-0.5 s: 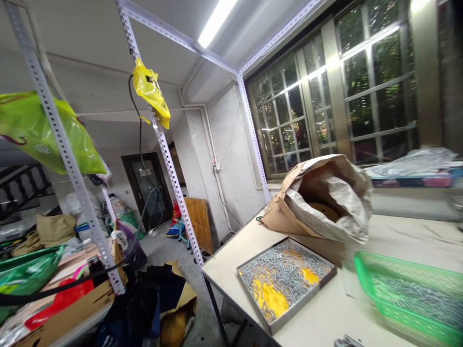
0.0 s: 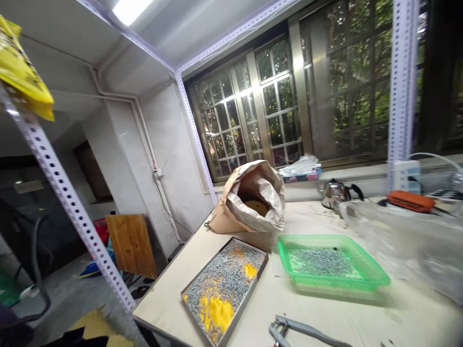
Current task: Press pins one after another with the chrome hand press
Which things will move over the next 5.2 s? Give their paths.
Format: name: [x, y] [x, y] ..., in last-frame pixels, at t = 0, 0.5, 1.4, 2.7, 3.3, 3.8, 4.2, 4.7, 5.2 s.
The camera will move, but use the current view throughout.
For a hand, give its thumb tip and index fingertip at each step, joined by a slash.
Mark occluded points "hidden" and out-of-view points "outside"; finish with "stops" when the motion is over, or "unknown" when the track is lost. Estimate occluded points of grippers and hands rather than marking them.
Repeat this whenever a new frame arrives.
chrome hand press: [291, 331] [291, 331] [292, 346] [292, 330] [300, 340] [300, 323] [303, 344] [300, 327] [300, 327]
small metal pin: hidden hidden hidden hidden [220, 285] [227, 284] [274, 335] [281, 322] [288, 335]

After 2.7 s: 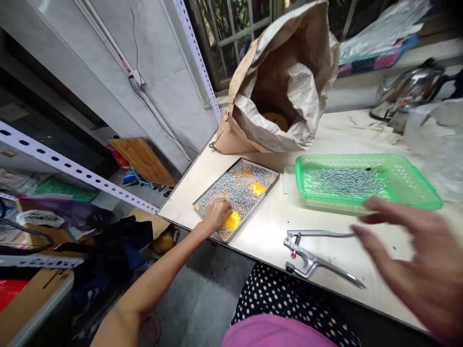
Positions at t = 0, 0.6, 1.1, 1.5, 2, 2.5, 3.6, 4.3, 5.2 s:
chrome hand press: [307, 254] [307, 249] [309, 235] [306, 246] [303, 231] [303, 231] [303, 241] [307, 244] [310, 246]
small metal pin: hidden [225, 200] [232, 205] [277, 239] [285, 230] [289, 236] [291, 246] [293, 249] [293, 251]
left hand: [230, 208]/[231, 210] [229, 198]/[227, 203] [233, 203]/[230, 206] [280, 238]/[277, 241] [291, 231]/[282, 233] [295, 234]/[283, 240] [296, 252]/[280, 252] [294, 256]/[287, 256] [301, 258]/[286, 258]
right hand: [364, 238]/[382, 202] [309, 251]/[297, 234] [241, 216]/[233, 201] [330, 263]/[320, 254] [332, 250]/[334, 252] [336, 252]/[331, 254] [318, 224]/[313, 224] [327, 226]/[323, 225] [333, 265]/[334, 241]

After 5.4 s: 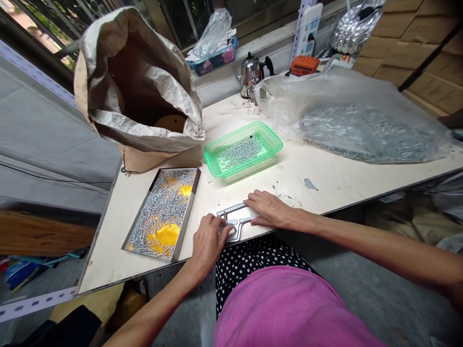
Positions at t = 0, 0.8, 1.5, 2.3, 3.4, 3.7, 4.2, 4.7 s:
chrome hand press: [234, 218] [241, 209] [224, 204] [221, 218] [223, 215] [223, 214] [226, 214] [230, 217]
small metal pin: hidden hidden hidden hidden [216, 224] [219, 224] [221, 225] [225, 231]
left hand: [230, 224]/[227, 223] [246, 212]/[242, 204] [256, 254]/[247, 228] [244, 258]/[237, 238] [220, 222]/[217, 230] [224, 222]/[216, 234] [225, 226]/[219, 237] [232, 231]/[222, 243]
right hand: [251, 221]/[248, 208] [248, 209]/[247, 203] [216, 228]/[219, 230] [195, 186]/[193, 182] [242, 215]/[241, 216] [244, 214]/[241, 216] [244, 216]/[242, 218] [236, 195]/[237, 198]

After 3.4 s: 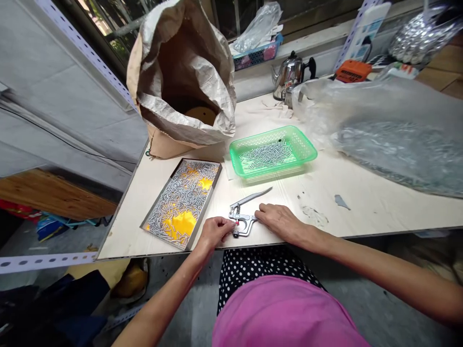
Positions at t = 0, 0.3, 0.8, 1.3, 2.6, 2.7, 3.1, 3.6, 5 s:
chrome hand press: [243, 215] [245, 214] [249, 214] [253, 218] [264, 218] [265, 218] [274, 215] [269, 209] [232, 221]
small metal pin: [235, 223] [237, 223] [239, 225] [244, 232] [243, 228] hidden hidden hidden [240, 172]
left hand: [240, 222]/[234, 229] [243, 223]/[233, 233] [243, 227]/[236, 237] [251, 233]/[238, 242] [244, 229]/[239, 238] [249, 222]/[244, 223] [267, 229]/[269, 202] [270, 212]/[263, 211] [184, 206]/[187, 208]
right hand: [262, 219]/[260, 220] [264, 218]/[260, 220] [264, 220]/[261, 222] [258, 198]/[258, 200] [269, 228]/[260, 203] [267, 228]/[258, 203] [278, 232]/[272, 206] [270, 210]/[273, 210] [242, 172]/[239, 174]

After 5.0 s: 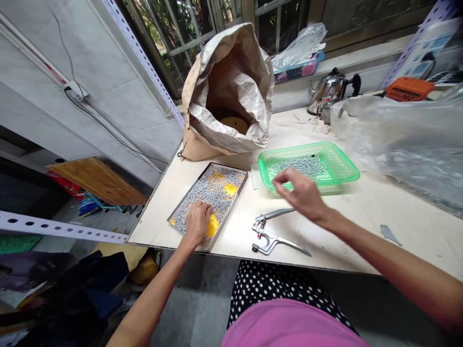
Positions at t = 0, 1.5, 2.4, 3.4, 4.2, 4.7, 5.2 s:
chrome hand press: [271, 235] [271, 235] [271, 232] [281, 232] [280, 234] [293, 234] [296, 231]
small metal pin: hidden [208, 219] [249, 235] [260, 240] [260, 242] hidden hidden
left hand: [210, 207]/[212, 210] [209, 215]/[206, 214] [249, 236]/[249, 237] [263, 245]/[256, 249] [264, 246]/[256, 253] [284, 244]/[291, 218] [298, 236]/[292, 232]
right hand: [276, 183]/[272, 184] [228, 212]/[223, 213] [284, 243]/[281, 239] [297, 247]/[292, 248] [292, 246]/[281, 215] [298, 249]/[290, 212] [300, 236]/[302, 236]

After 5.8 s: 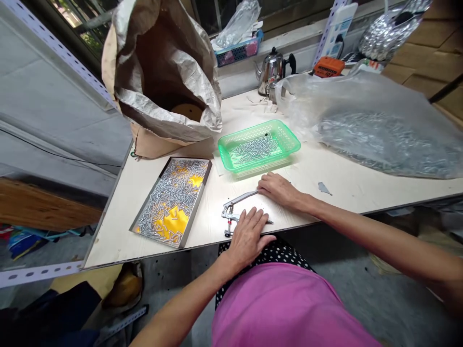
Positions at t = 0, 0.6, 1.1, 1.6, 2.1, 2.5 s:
small metal pin: hidden hidden hidden hidden [220, 218] [230, 219]
left hand: [273, 238]/[269, 216] [214, 244]/[219, 239] [172, 222]/[175, 228] [186, 171]/[187, 175] [223, 212]/[220, 219] [233, 218]/[228, 223]
right hand: [260, 188]/[260, 189] [225, 229]/[228, 229] [229, 159]/[225, 162] unknown

